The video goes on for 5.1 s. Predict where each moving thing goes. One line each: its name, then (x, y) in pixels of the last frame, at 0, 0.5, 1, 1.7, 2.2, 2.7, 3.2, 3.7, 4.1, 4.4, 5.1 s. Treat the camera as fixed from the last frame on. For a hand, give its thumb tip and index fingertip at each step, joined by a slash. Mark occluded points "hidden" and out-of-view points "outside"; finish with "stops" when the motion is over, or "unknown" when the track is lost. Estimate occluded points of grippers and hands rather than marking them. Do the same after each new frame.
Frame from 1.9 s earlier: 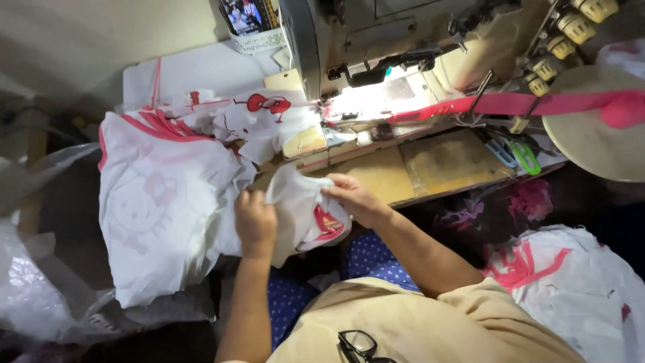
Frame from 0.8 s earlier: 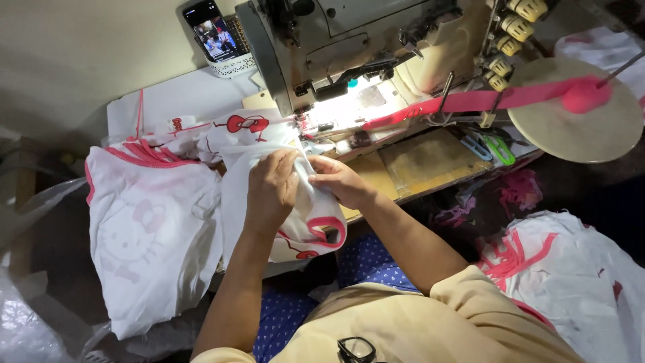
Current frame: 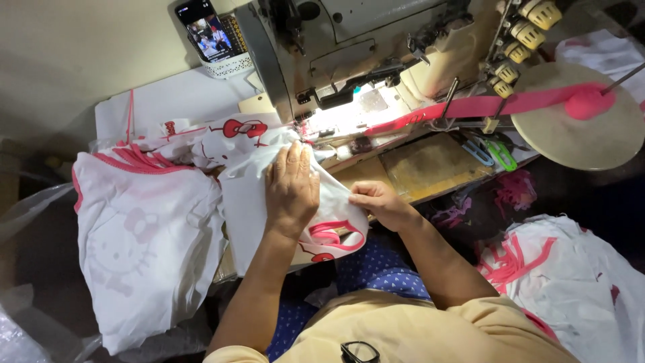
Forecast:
white Hello Kitty top with pink trim: (297, 207) (294, 200) (294, 195) (278, 176) (266, 162) (233, 142) (224, 142) stops
white Hello Kitty top with pink trim: (143, 244) (143, 244) (143, 244) (143, 244) (143, 244) (143, 244) (143, 235) (148, 241) (183, 276) (280, 227) (309, 208)
left hand: (312, 169)/(306, 148) (293, 207)/(294, 198) (263, 180)/(255, 176) (290, 236)/(292, 196) (261, 200)/(279, 167) (226, 163)/(206, 125) (196, 264)/(175, 249) (152, 285)/(166, 296) (185, 227)/(180, 225) (299, 180)/(302, 159) (302, 157)/(293, 136)
right hand: (348, 199)/(347, 204) (339, 189)/(348, 197) (340, 199)/(345, 205) (337, 206)/(332, 182) (330, 176)/(321, 162) (295, 166)/(291, 150) (230, 208)/(228, 208) (188, 237)/(176, 212) (273, 228)/(264, 212) (334, 203)/(326, 199) (349, 185)/(351, 184)

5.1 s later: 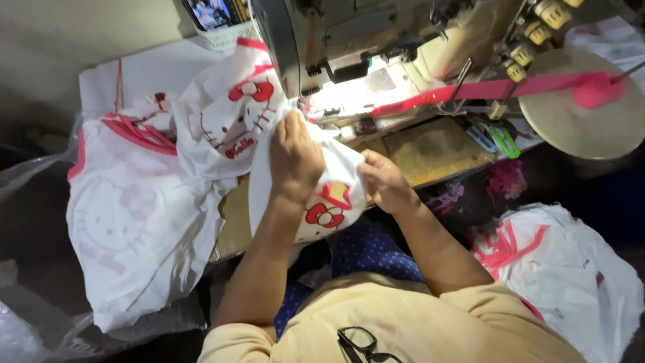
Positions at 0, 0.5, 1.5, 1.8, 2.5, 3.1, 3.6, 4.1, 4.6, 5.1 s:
white Hello Kitty top with pink trim: (230, 113) (230, 113) (230, 113) (230, 113) (230, 113) (230, 113) (230, 113) (230, 113) (230, 113) (239, 133)
white Hello Kitty top with pink trim: (312, 192) (298, 188) (294, 196) (287, 203) (291, 210) (295, 210) (294, 209) (297, 216) stops
blue thread snips with dark blades: (481, 138) (481, 138) (459, 145) (447, 148) (308, 119) (312, 123) (310, 119) (331, 121) (322, 167) (335, 171)
left hand: (308, 138)/(299, 116) (272, 194)/(262, 188) (280, 123)/(285, 111) (278, 122)/(280, 116) (285, 159)/(279, 153) (292, 173)/(292, 176) (294, 171)/(297, 174) (306, 187)/(308, 183) (301, 202)/(311, 192) (303, 204)/(311, 192)
right hand: (355, 170)/(357, 168) (349, 184)/(349, 186) (452, 153)/(461, 145) (441, 147)/(438, 144) (311, 134)/(305, 122) (315, 131)/(318, 124) (315, 129)/(318, 122) (331, 129)/(333, 124) (325, 166)/(323, 171) (315, 169)/(316, 175)

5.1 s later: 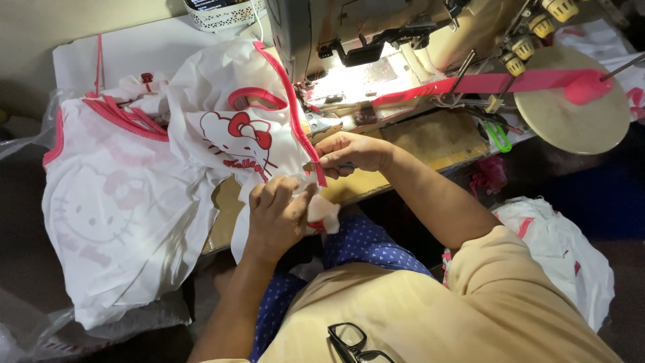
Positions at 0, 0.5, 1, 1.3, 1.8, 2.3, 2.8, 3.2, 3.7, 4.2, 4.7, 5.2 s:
white Hello Kitty top with pink trim: (242, 123) (241, 126) (243, 137) (240, 132) (239, 139) (235, 139) stops
white Hello Kitty top with pink trim: (300, 214) (299, 216) (300, 226) (298, 229) (310, 237) (310, 239) (311, 244) (329, 246) (338, 249) (342, 248) (336, 239) (340, 244)
blue thread snips with dark blades: (341, 165) hidden hidden hidden hidden hidden hidden (341, 228) (343, 224) stops
small scrap of pink binding: hidden hidden hidden hidden hidden hidden (309, 222) (323, 213) (327, 214) (336, 216) (326, 210) (336, 210)
left hand: (305, 198)/(314, 186) (312, 190)/(307, 190) (318, 213)/(310, 217) (296, 211)/(291, 217) (310, 225)/(308, 230) (304, 227)/(300, 233) (307, 235)/(303, 237) (323, 225)/(325, 227) (330, 226)/(331, 231) (342, 226)/(342, 234) (329, 220)/(330, 218) (332, 219)/(334, 224)
right hand: (318, 163)/(318, 169) (314, 177)/(313, 175) (324, 197)/(323, 200) (335, 190)/(338, 197) (325, 208)/(322, 214) (315, 208)/(315, 212) (316, 193)/(322, 201) (334, 231)/(329, 224) (342, 227)/(340, 226) (342, 224)/(338, 227) (351, 223)/(349, 225) (345, 224)/(343, 226)

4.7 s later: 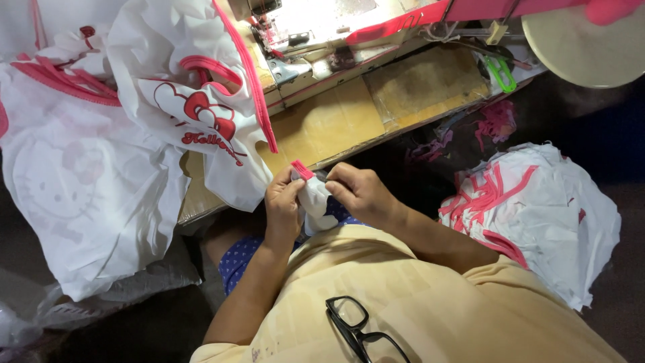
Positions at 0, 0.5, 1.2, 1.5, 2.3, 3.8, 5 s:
small scrap of pink binding: (301, 169) (311, 169) (312, 170) (304, 163) (316, 167) (321, 175) (314, 175)
left hand: (305, 180)/(307, 178) (307, 178)/(310, 184) (319, 184)/(322, 187) (309, 177)/(312, 171) (316, 182)/(322, 179) (321, 192)/(327, 191) (312, 192)/(315, 190)
right hand: (328, 182)/(326, 184) (320, 184)/(318, 185) (323, 172)/(320, 179) (330, 170)/(330, 176) (327, 176)/(326, 184) (331, 182)/(329, 191) (335, 187)/(337, 199)

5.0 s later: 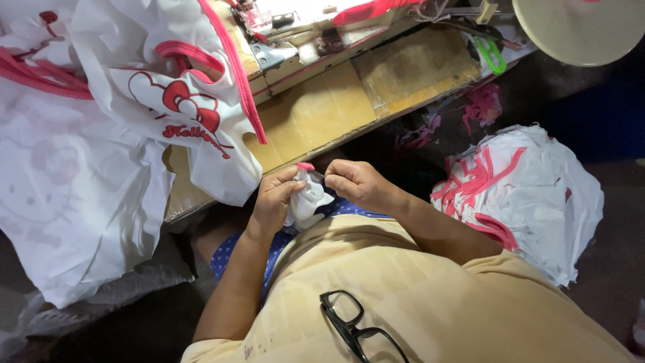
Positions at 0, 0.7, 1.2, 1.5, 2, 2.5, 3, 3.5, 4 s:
white Hello Kitty top with pink trim: (306, 200) (316, 206) (313, 205) (317, 206) (310, 199) (318, 206) stops
small scrap of pink binding: (304, 166) (311, 174) (316, 181) (317, 178) (312, 170) (318, 177) (332, 175) (334, 169) (342, 166)
left hand: (303, 185)/(306, 182) (319, 197)/(316, 201) (312, 193)/(308, 198) (319, 198)/(319, 201) (309, 187)/(316, 177) (318, 196)/(324, 188) (333, 204)/(334, 205) (330, 204)/(326, 209) (327, 194)/(329, 196)
right hand: (326, 178)/(329, 190) (323, 176)/(324, 187) (328, 182)/(329, 193) (326, 180)/(327, 191) (339, 176)/(337, 187) (326, 179)/(324, 191) (337, 179)/(336, 188) (340, 171)/(338, 182) (348, 172)/(346, 178)

